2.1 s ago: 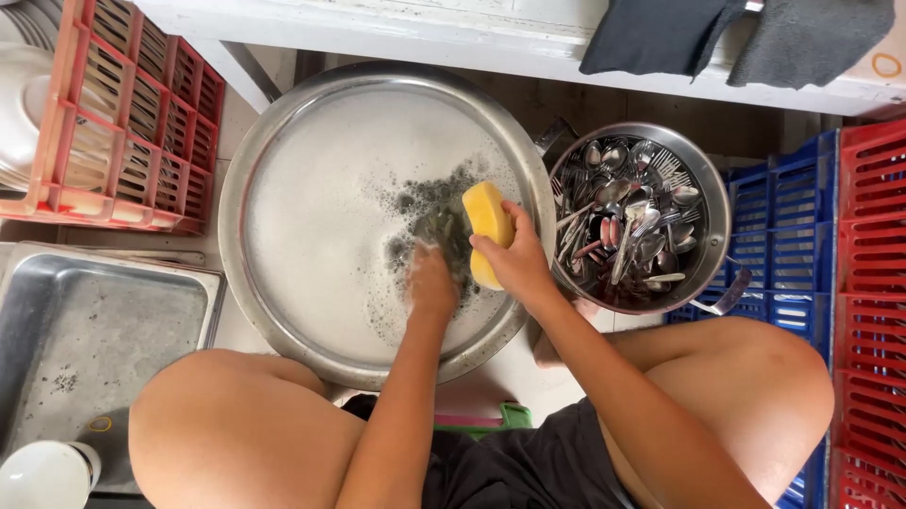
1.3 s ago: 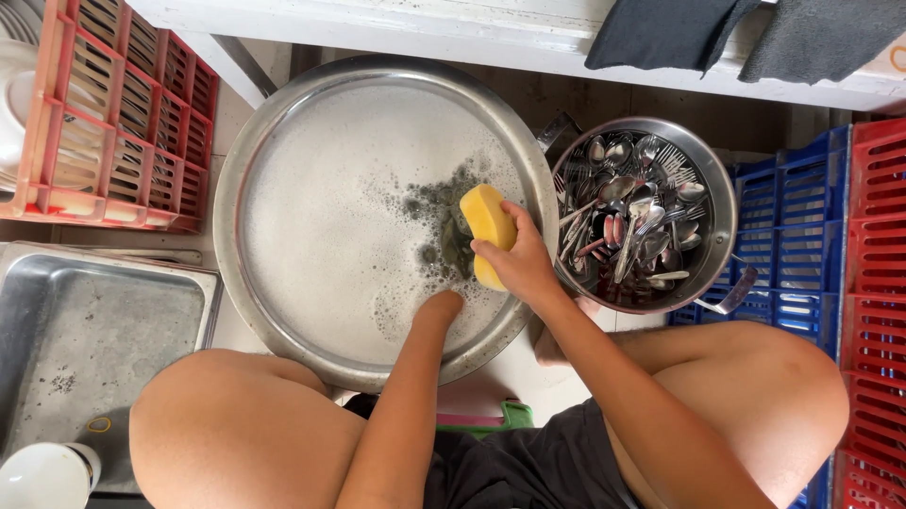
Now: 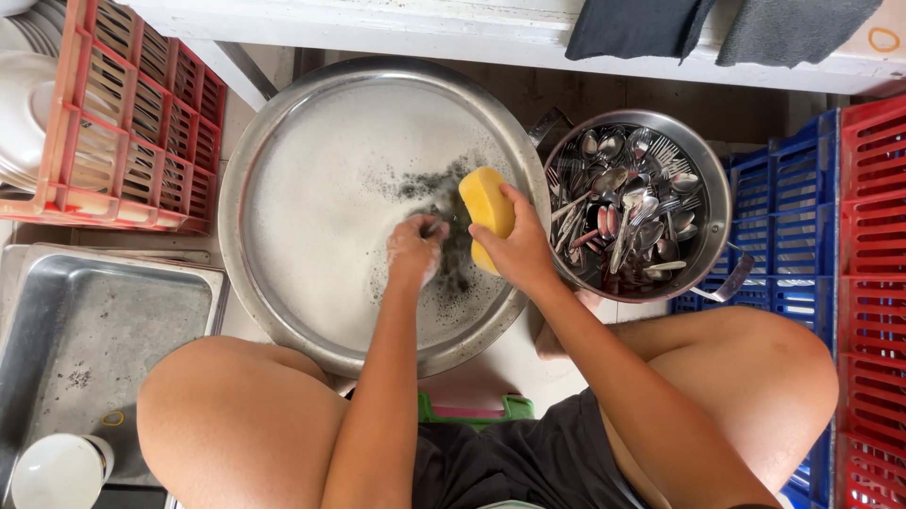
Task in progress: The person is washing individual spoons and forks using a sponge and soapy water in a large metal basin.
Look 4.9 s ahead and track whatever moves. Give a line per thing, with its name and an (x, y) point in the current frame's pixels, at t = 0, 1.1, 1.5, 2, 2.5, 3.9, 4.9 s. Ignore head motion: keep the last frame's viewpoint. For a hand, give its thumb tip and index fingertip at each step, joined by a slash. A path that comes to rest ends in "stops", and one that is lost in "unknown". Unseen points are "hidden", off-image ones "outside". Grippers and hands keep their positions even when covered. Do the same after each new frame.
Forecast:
yellow sponge: (486, 215) (459, 214) (451, 189) (466, 137) (446, 164) (445, 129) (426, 151)
metal spoon: (428, 230) (407, 215) (419, 231) (403, 249) (404, 229) (403, 171) (403, 238)
left hand: (449, 231)/(444, 229) (391, 193)/(413, 205) (418, 200)/(435, 165) (403, 223)/(429, 193) (407, 202)/(419, 172) (398, 180)/(385, 145) (402, 192)/(432, 175)
right hand: (470, 229)/(502, 187) (456, 217)/(457, 180) (470, 230)/(447, 180) (479, 187)/(444, 112) (464, 199)/(430, 157) (451, 147)/(446, 92) (430, 180)/(417, 167)

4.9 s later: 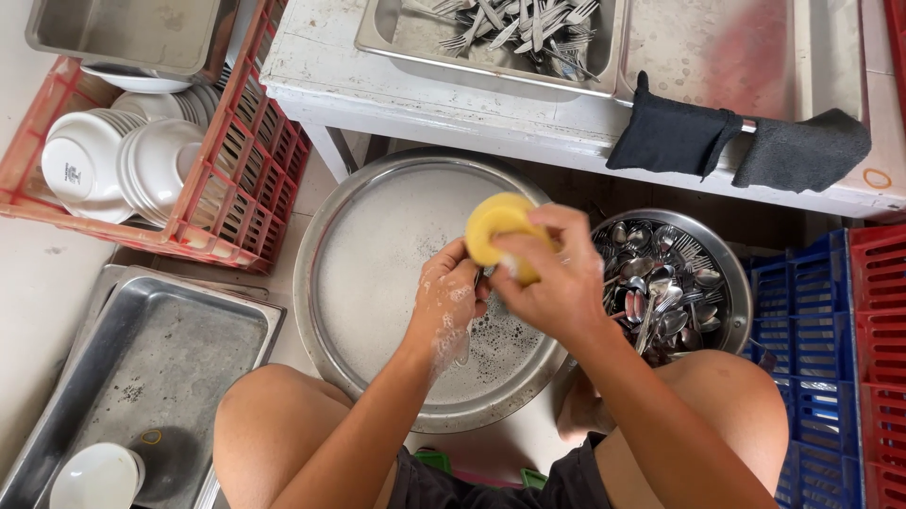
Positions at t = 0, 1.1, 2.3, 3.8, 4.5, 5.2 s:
yellow sponge: (507, 233) (507, 238) (494, 304) (506, 279) (489, 325) (445, 287)
metal spoon: (471, 297) (482, 275) (453, 229) (470, 257) (525, 241) (491, 317)
left hand: (476, 260)/(501, 250) (479, 268)/(494, 255) (442, 216)/(444, 199) (480, 236)/(499, 246) (509, 312)/(505, 304) (454, 290)/(459, 280)
right hand: (506, 255)/(499, 244) (511, 255)/(500, 234) (501, 314)/(481, 299) (494, 273)/(489, 238) (540, 219)/(529, 224) (486, 303)/(509, 298)

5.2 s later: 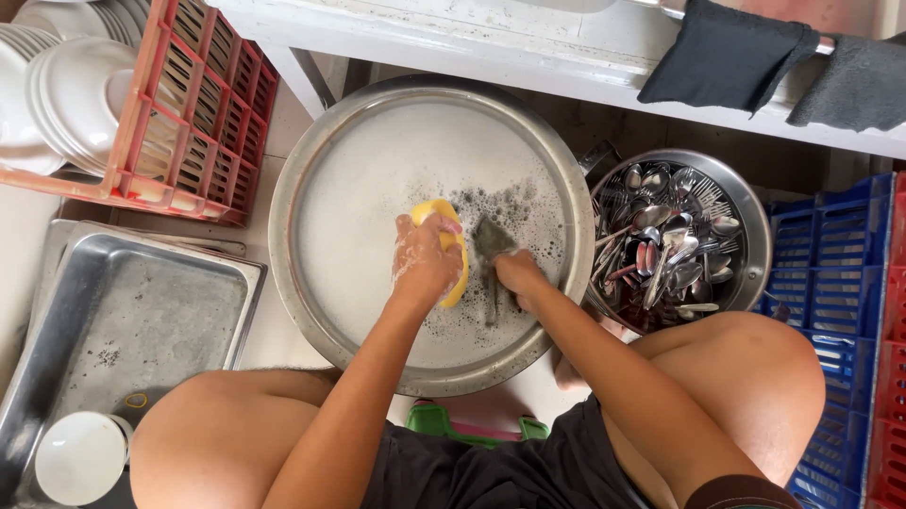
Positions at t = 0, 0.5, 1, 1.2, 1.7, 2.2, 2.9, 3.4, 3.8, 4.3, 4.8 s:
yellow sponge: (442, 250) (437, 253) (440, 253) (444, 251) (488, 241) (507, 254) (604, 298) (663, 305) (667, 292) (645, 253) (537, 239)
metal spoon: (491, 276) (494, 224) (492, 264) (488, 223) (509, 204) (524, 225) (587, 275) (667, 273) stops
left hand: (453, 253)/(458, 241) (452, 252)/(457, 242) (455, 253)/(461, 239) (456, 233)/(462, 233) (504, 212)/(514, 222) (536, 235)/(527, 237) (636, 279)/(627, 279) (690, 289)/(684, 277) (688, 283)/(686, 265) (655, 245)/(617, 216) (524, 233)/(504, 210)
right hand: (487, 261)/(511, 254) (494, 204)/(490, 212) (484, 263)/(493, 255) (488, 216)/(484, 216) (516, 200)/(518, 191) (544, 216)/(539, 217) (637, 275)/(628, 271) (738, 292)/(736, 278) (699, 292)/(709, 266) (633, 284)/(654, 234) (533, 262)/(554, 223)

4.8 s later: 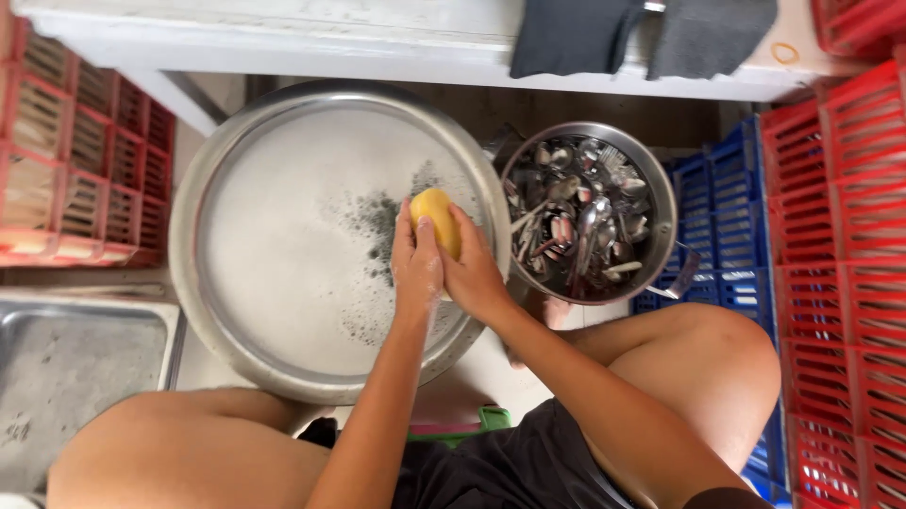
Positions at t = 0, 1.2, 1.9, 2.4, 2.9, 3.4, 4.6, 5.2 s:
yellow sponge: (435, 222) (379, 247) (390, 226) (395, 212) (414, 229) (440, 227) (427, 216) (425, 216)
metal spoon: hidden hidden (350, 238) (344, 218) (382, 218) (377, 214) (370, 244) (380, 245)
left hand: (419, 218)/(401, 200) (396, 287)/(386, 288) (359, 240)/(365, 238) (338, 211)/(355, 207) (382, 218)/(398, 202) (379, 219)/(393, 196) (380, 243)/(387, 204) (398, 236)/(418, 237)
right hand: (430, 244)/(450, 205) (367, 254)/(394, 219) (380, 229)/(407, 196) (387, 213)/(413, 177) (412, 227)/(427, 158) (433, 247)/(429, 192) (430, 224)/(418, 194) (423, 224)/(425, 205)

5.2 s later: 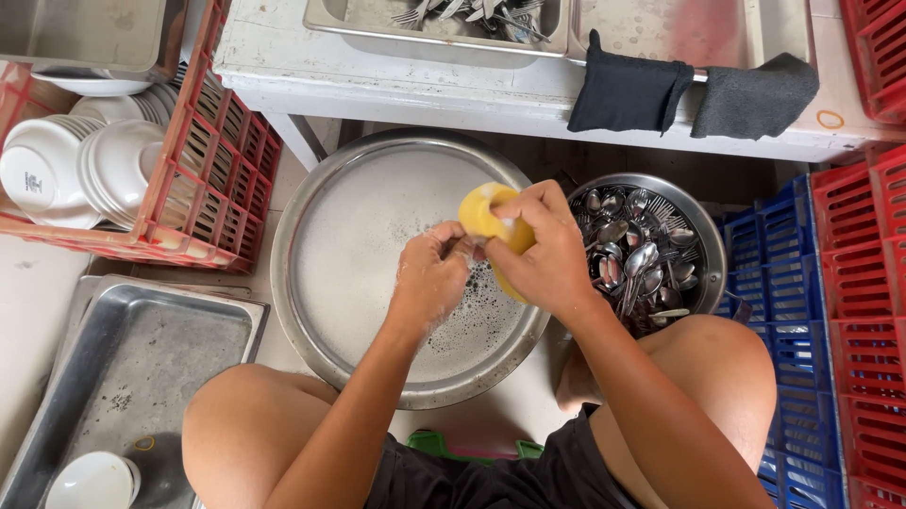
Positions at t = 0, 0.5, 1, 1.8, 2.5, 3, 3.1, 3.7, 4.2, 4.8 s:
yellow sponge: (495, 226) (471, 231) (467, 270) (506, 211) (449, 278) (454, 309) (450, 307) (434, 268) stops
metal spoon: (456, 249) (441, 216) (426, 204) (469, 239) (439, 224) (467, 245) (479, 230) (473, 280) (468, 235) (475, 256)
left hand: (472, 242)/(487, 245) (433, 203)/(445, 188) (435, 193)/(416, 179) (469, 248)/(482, 234) (438, 219)/(456, 220) (474, 253)/(479, 266) (473, 255)/(472, 276) (445, 244)/(445, 244) (443, 246)/(440, 245) (439, 241)/(441, 224)
right hand: (494, 233)/(497, 218) (470, 251)/(470, 224) (475, 286)/(454, 267) (504, 216)/(497, 198) (466, 241)/(452, 227) (458, 222)/(459, 243) (473, 208)/(467, 228) (466, 269)/(481, 263) (464, 214)/(467, 218) (472, 240)/(467, 237)

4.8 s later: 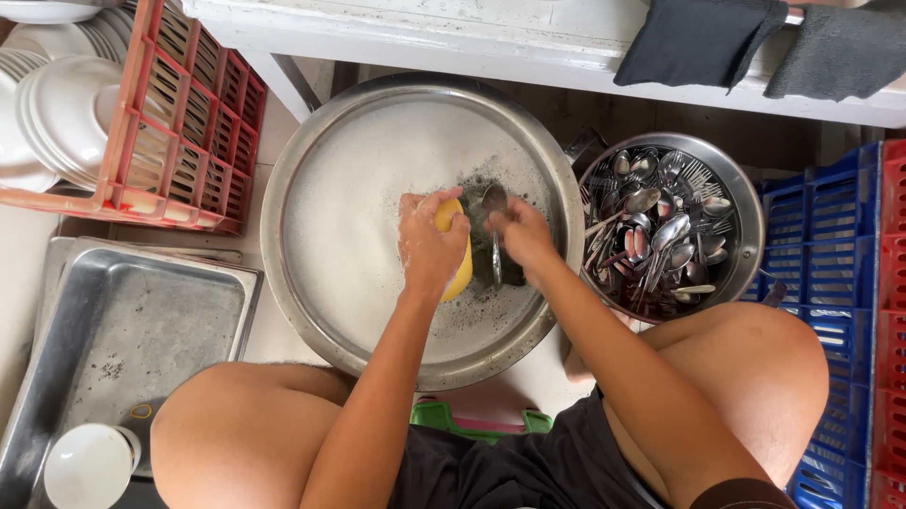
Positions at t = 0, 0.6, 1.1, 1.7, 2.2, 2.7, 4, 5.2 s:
yellow sponge: (454, 249) (490, 249) (546, 265) (656, 274) (688, 282) (681, 273) (531, 246) (519, 250)
metal spoon: (495, 233) (532, 201) (585, 222) (694, 242) (740, 233) hidden (693, 270) (693, 270)
left hand: (458, 219)/(460, 199) (509, 198)/(507, 192) (581, 213)/(573, 208) (696, 231)/(688, 219) (734, 244)/(723, 233) (715, 217)/(717, 214) (491, 295)/(474, 268) (475, 258)/(472, 256)
right hand: (493, 215)/(486, 211) (533, 175)/(530, 169) (589, 202)/(580, 197) (699, 223)/(691, 209) (739, 245)/(753, 237) (716, 229)/(728, 213) (537, 264)/(556, 208) (526, 270)/(538, 218)

